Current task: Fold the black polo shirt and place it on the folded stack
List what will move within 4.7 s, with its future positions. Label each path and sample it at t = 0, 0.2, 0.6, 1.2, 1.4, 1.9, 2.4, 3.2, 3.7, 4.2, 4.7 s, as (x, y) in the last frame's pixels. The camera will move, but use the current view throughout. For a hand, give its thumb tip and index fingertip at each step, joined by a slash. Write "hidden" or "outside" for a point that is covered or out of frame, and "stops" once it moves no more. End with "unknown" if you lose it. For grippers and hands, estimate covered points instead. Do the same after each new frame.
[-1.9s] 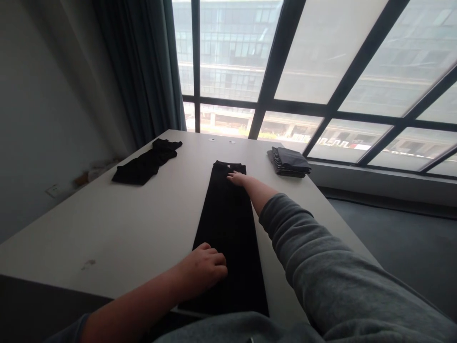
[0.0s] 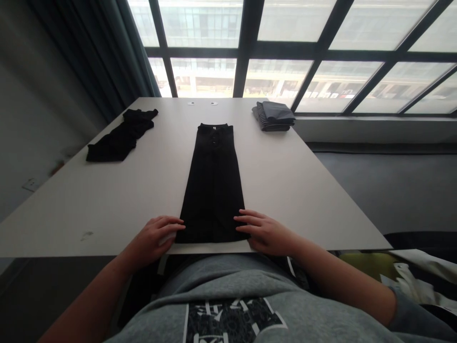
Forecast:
black polo shirt: (214, 181) (214, 182) (214, 183) (217, 187) (218, 174) (218, 169) (216, 163) (217, 170) (218, 190) (218, 202) (218, 199)
left hand: (172, 235)/(185, 229) (180, 235)/(183, 233) (179, 229)/(186, 223) (190, 235)/(198, 232) (188, 204)/(193, 202) (196, 175)/(198, 174) (219, 189)/(221, 176) (210, 186)/(213, 173) (206, 200)/(208, 186) (202, 144)/(201, 138) unknown
right hand: (252, 240)/(234, 232) (253, 239)/(237, 235) (244, 233)/(231, 222) (251, 226)/(244, 224) (250, 198)/(246, 198) (240, 175)/(236, 172) (228, 189)/(222, 174) (230, 189)/(225, 175) (235, 204)/(230, 188) (229, 145)/(229, 140) (232, 135)/(233, 129)

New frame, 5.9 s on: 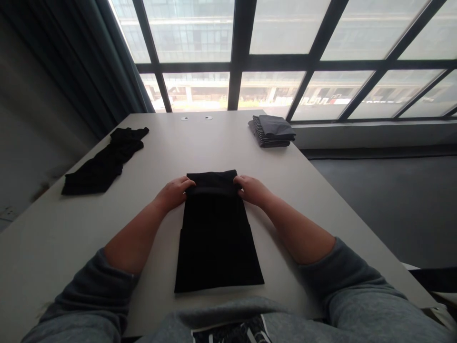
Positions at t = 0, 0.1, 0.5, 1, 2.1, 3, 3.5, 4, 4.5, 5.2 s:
left hand: (187, 192)/(197, 187) (188, 191)/(195, 187) (185, 195)/(194, 193) (215, 189)/(212, 176) (197, 178)/(195, 169) (190, 190)/(188, 185) (188, 186)/(190, 184) (192, 183)/(191, 181) (211, 189)/(206, 176) (205, 185)/(203, 176)
right hand: (241, 190)/(234, 185) (240, 189)/(234, 185) (244, 194)/(237, 192) (218, 185)/(221, 173) (234, 174)/(234, 170) (239, 188)/(238, 186) (241, 189)/(238, 186) (246, 182)/(240, 181) (222, 186)/(224, 173) (224, 187)/(227, 174)

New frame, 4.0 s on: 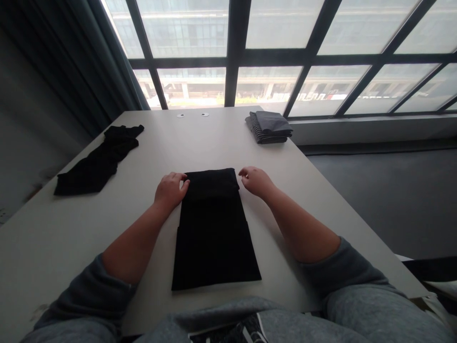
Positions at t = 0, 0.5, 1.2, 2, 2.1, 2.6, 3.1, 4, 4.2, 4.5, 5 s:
black polo shirt: (214, 232) (213, 232) (214, 232) (214, 231) (214, 231) (214, 231) (212, 226) (216, 216) (216, 206) stops
left hand: (189, 181)/(188, 178) (208, 186)/(203, 173) (201, 182)/(200, 173) (185, 187)/(181, 172) (182, 192)/(178, 177) (180, 221)/(184, 208) (179, 275)/(187, 272) (180, 208)/(181, 206) (186, 186)/(186, 187) (190, 188)/(190, 188) (204, 187)/(204, 184)
right hand: (243, 178)/(237, 177) (219, 183)/(221, 170) (221, 184)/(224, 171) (235, 192)/(229, 179) (241, 198)/(234, 190) (248, 231)/(238, 226) (251, 265)/(232, 260) (244, 196)/(241, 194) (235, 181)/(234, 181) (235, 183)/(232, 183) (231, 181)/(228, 176)

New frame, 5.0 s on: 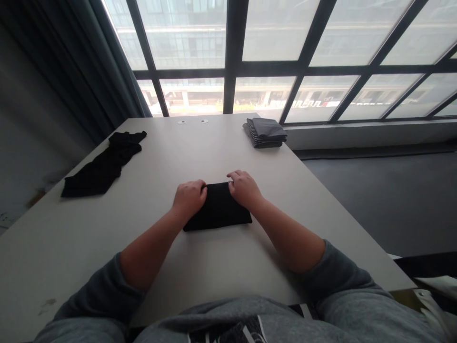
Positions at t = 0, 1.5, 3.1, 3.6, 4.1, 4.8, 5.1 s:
black polo shirt: (218, 207) (214, 219) (242, 148) (259, 134) (269, 126) stops
left hand: (204, 188)/(204, 186) (209, 194)/(208, 193) (201, 194)/(201, 198) (201, 193)/(201, 198) (201, 193)/(201, 198) (169, 182)/(171, 180) (105, 190)/(100, 184)
right hand: (230, 182)/(227, 178) (223, 194)/(217, 181) (245, 124)/(240, 122) unknown

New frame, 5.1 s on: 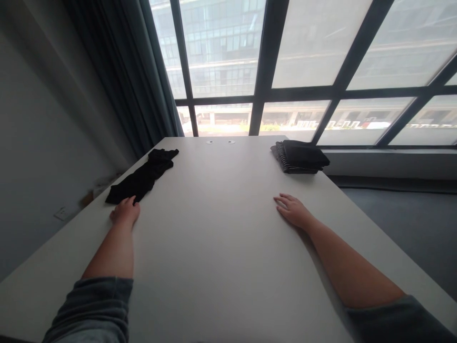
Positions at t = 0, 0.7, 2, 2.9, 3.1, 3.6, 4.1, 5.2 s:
black polo shirt: (142, 177) (176, 186) (212, 195) (212, 207) stops
left hand: (139, 201)/(136, 194) (210, 204)/(212, 203) (213, 217)/(209, 215) (209, 220)/(214, 217) (210, 220)/(212, 223) (211, 219)/(213, 212) (214, 233)/(214, 209) (218, 227)/(216, 221)
right hand: (278, 206)/(274, 198) (251, 220)/(248, 201) (255, 212)/(256, 211) (263, 225)/(260, 225) (267, 224)/(267, 229) (264, 213)/(257, 210) (253, 218)/(254, 215) (260, 211)/(263, 210)

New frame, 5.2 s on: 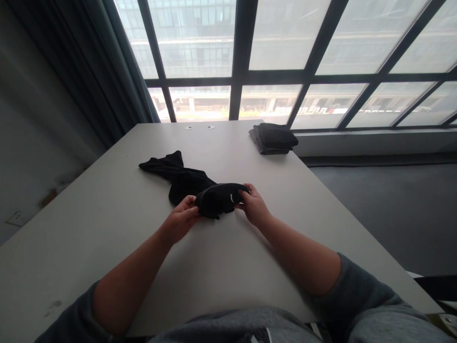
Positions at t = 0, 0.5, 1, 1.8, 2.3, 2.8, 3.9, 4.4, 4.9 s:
black polo shirt: (193, 186) (194, 189) (194, 187) (194, 188) (196, 191) (208, 189) (231, 236) (235, 240) (238, 243)
left hand: (199, 206)/(197, 202) (205, 210)/(197, 207) (193, 206)/(184, 211) (199, 203)/(201, 204) (203, 233)/(199, 216) (189, 193)/(188, 189) (206, 230)/(201, 218) unknown
right hand: (238, 189)/(242, 188) (230, 200)/(237, 192) (240, 202)/(239, 199) (240, 201)/(244, 202) (229, 219)/(230, 196) (244, 185)/(245, 186) unknown

